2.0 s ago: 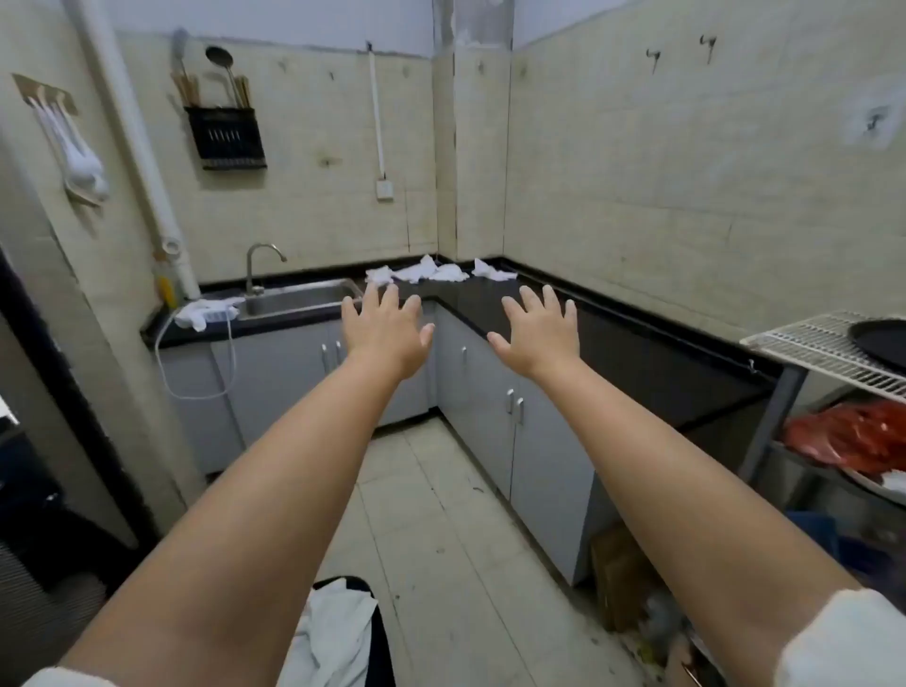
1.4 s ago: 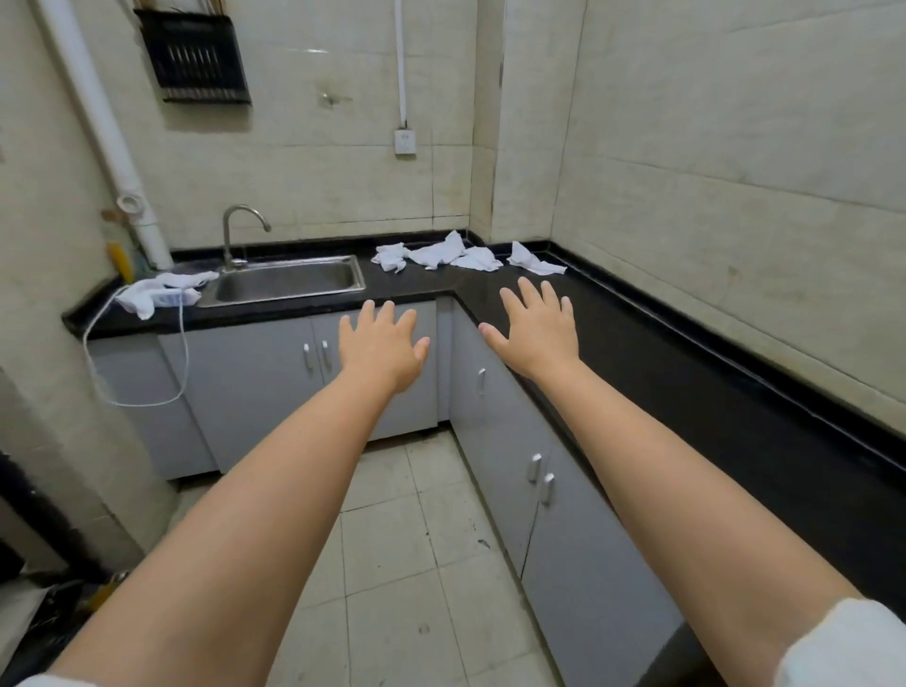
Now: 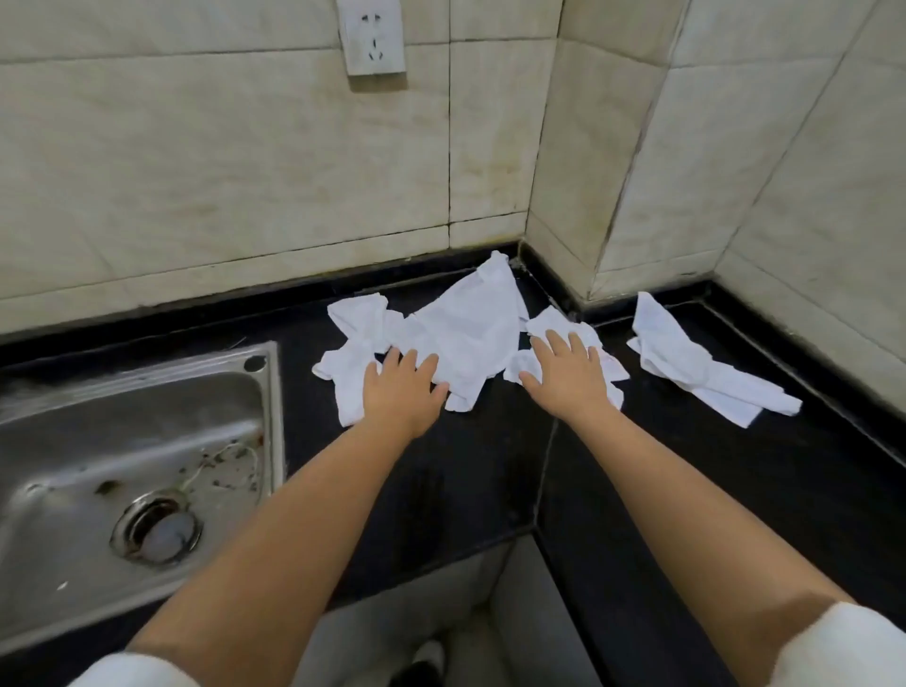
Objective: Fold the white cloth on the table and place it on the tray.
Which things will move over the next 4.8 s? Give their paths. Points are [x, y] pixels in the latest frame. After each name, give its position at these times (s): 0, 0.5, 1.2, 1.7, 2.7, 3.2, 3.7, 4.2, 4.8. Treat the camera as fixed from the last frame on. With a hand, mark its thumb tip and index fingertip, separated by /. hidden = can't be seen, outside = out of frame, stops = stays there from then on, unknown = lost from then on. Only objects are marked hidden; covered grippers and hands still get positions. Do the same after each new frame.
white cloth: [464, 329] [470, 335] [457, 307] [428, 329] [810, 644] [805, 670] [795, 667] [795, 671] [865, 618]
left hand: [443, 374]/[432, 347] [464, 372]/[461, 371] [440, 273]/[439, 283] [383, 273]/[389, 280] [688, 554]/[681, 555] [756, 545]/[748, 543] [765, 538]/[754, 538] [749, 537]/[751, 543] [752, 519]/[744, 526]
right hand: [524, 367]/[535, 332] [515, 403]/[505, 384] [460, 311]/[473, 310] [465, 324]/[467, 337] outside outside outside outside outside

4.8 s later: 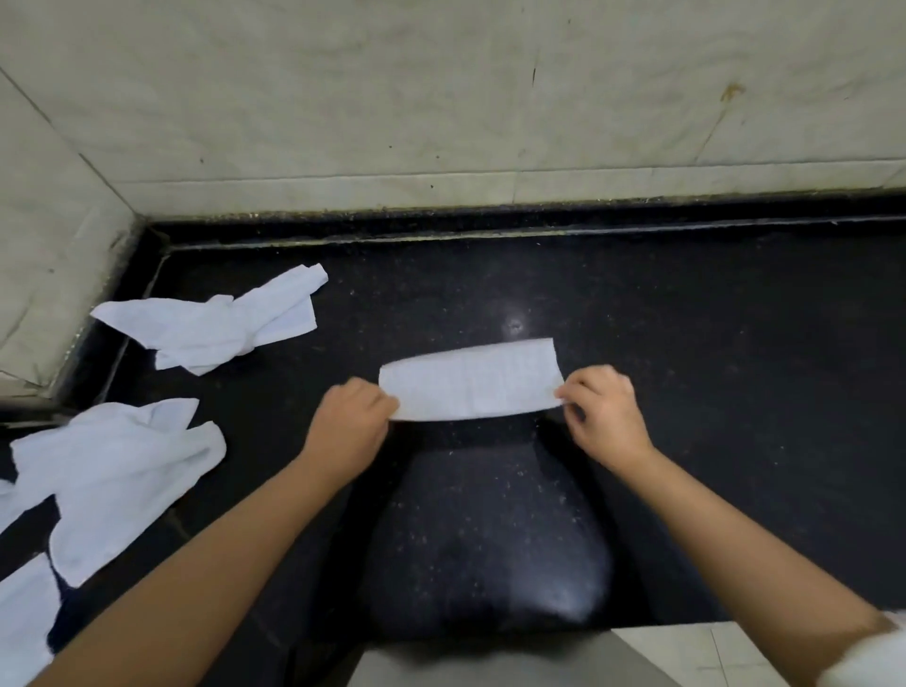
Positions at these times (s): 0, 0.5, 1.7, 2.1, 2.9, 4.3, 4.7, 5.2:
white cloth: [471, 382] [476, 419] [415, 412] [412, 420] [473, 428] outside outside outside
left hand: [378, 416]/[382, 418] [422, 425]/[413, 398] [336, 455]/[316, 426] [335, 458]/[314, 423] [454, 464]/[444, 471] outside outside outside
right hand: [573, 401]/[563, 402] [560, 434]/[578, 433] [406, 426]/[405, 426] [396, 481]/[387, 469] [517, 444]/[503, 442] outside outside outside

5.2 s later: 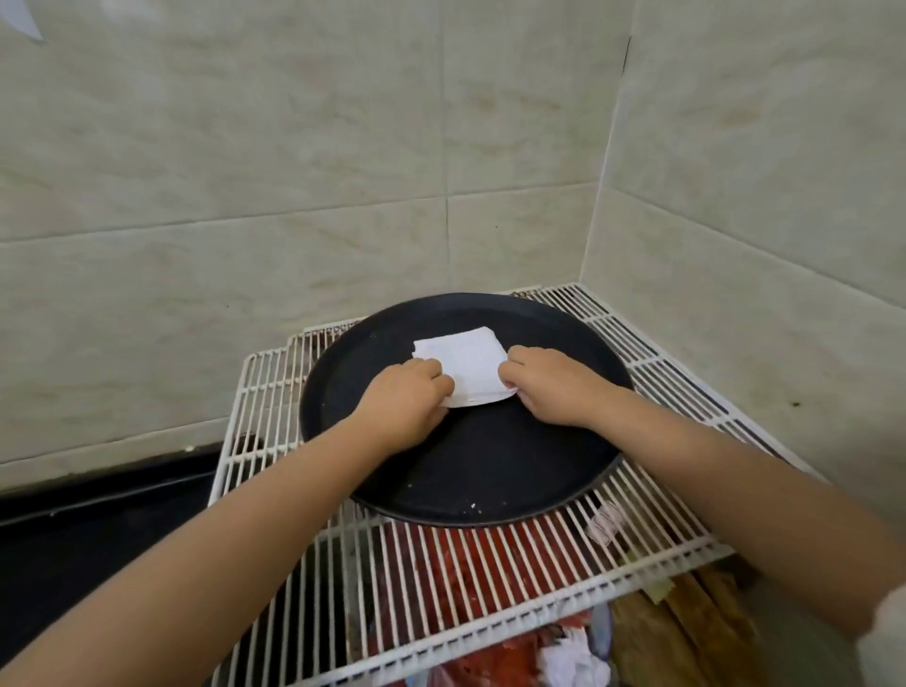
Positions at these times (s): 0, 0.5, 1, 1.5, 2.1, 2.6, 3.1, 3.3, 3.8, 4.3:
white cloth: [464, 367] [493, 367] hidden hidden hidden hidden hidden hidden hidden hidden
left hand: [436, 408]/[429, 397] [291, 391]/[281, 370] unknown
right hand: [521, 379]/[512, 382] [382, 377]/[378, 344] unknown

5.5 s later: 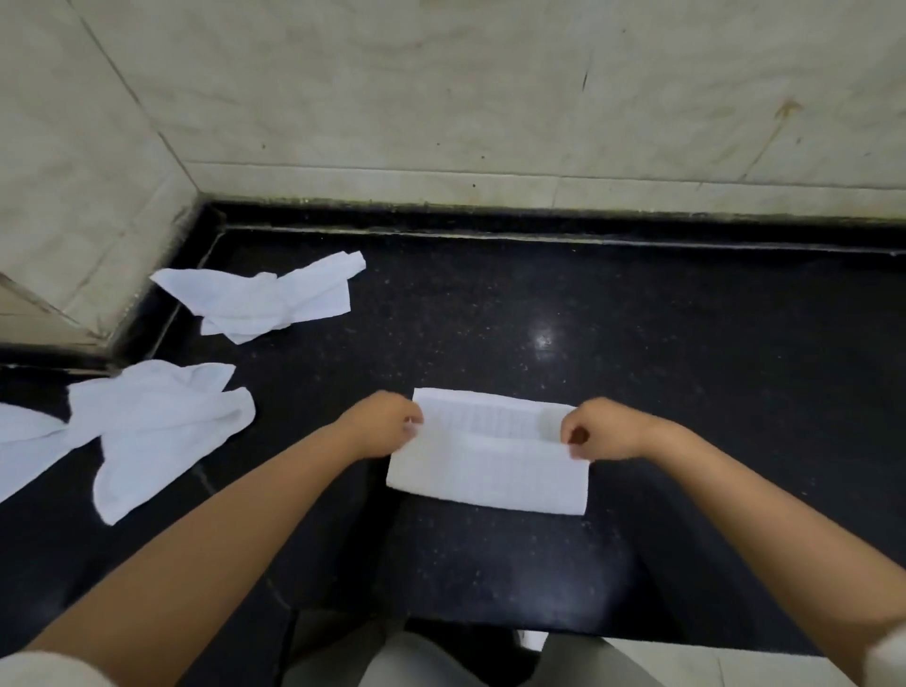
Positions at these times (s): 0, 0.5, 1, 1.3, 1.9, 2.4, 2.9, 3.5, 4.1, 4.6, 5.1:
white cloth: [491, 453] [491, 437] [490, 439] [497, 391] [495, 430] [502, 431] [472, 425] [443, 421] [438, 421] [444, 420] [774, 575]
left hand: [411, 421]/[413, 428] [422, 384]/[423, 382] [415, 390]/[421, 384] [408, 360]/[414, 360] [415, 445]/[415, 441] [449, 423]/[434, 382] [435, 418]/[420, 376] [366, 443]/[348, 410] [388, 461]/[387, 429] [431, 503]/[430, 476] [691, 535]/[706, 522]
right hand: [577, 449]/[571, 456] [581, 405]/[572, 400] [581, 405]/[567, 403] [599, 368]/[589, 361] [587, 471]/[582, 462] [584, 462]/[597, 472] [527, 430]/[531, 431] [421, 452]/[415, 445] [483, 483]/[464, 463] [486, 481]/[483, 478] [799, 610]/[768, 580]

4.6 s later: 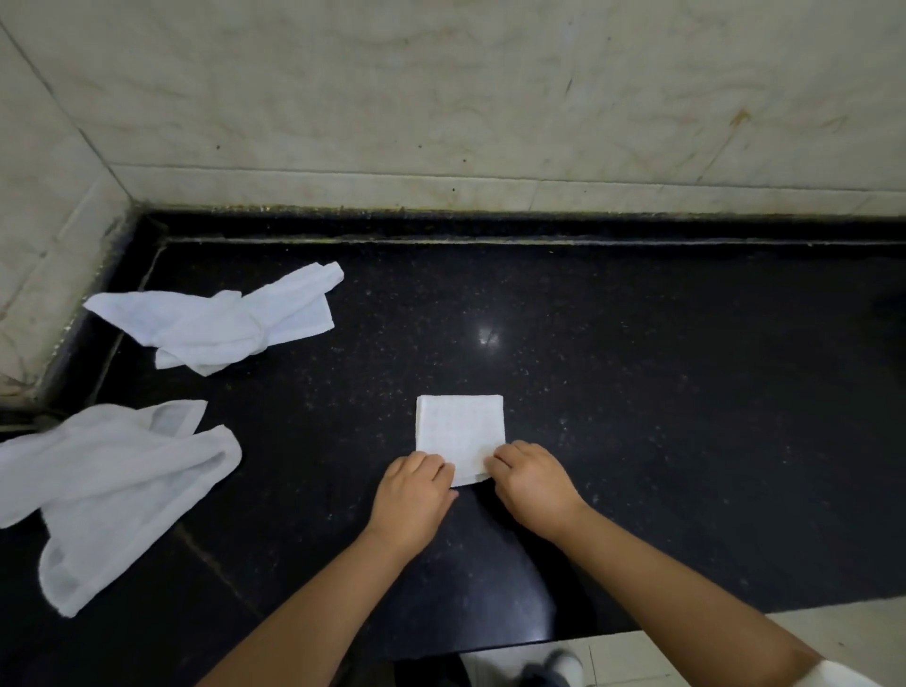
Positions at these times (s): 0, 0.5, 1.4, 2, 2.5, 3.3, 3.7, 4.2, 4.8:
white cloth: [460, 436] [837, 555] outside outside outside outside hidden hidden hidden
left hand: [450, 524]/[447, 497] [725, 519]/[738, 505] outside outside outside outside outside unknown
right hand: [508, 493]/[506, 491] [826, 572]/[794, 550] outside outside outside outside outside unknown

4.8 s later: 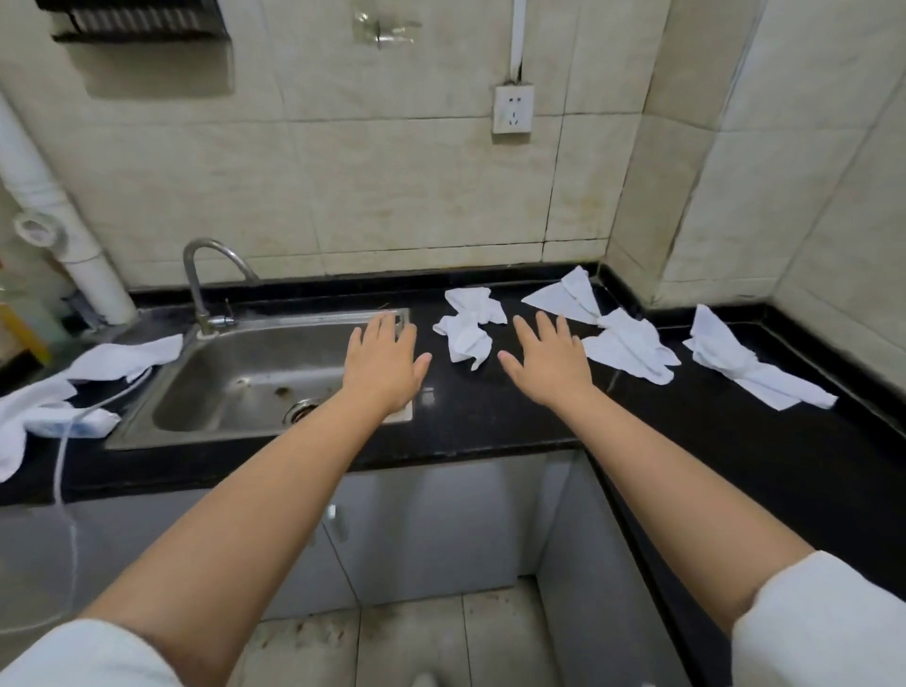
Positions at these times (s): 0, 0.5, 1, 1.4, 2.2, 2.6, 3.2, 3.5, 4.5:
white cloth: [464, 339] [464, 339] [472, 334] [569, 341] [778, 542] [747, 542] [763, 549] [762, 554] [877, 505]
left hand: [424, 349]/[408, 318] [448, 354]/[442, 337] [464, 351]/[457, 358] [565, 310]/[563, 320] [690, 502]/[682, 505] [674, 491]/[664, 488] [750, 469]/[748, 473] [749, 470]/[748, 477] [781, 454]/[761, 456]
right hand: [502, 349]/[518, 312] [468, 361]/[482, 342] [507, 362]/[502, 355] [650, 310]/[651, 319] [797, 663]/[800, 684] [782, 661]/[795, 661] [889, 633]/[870, 629] [883, 640]/[868, 634] outside

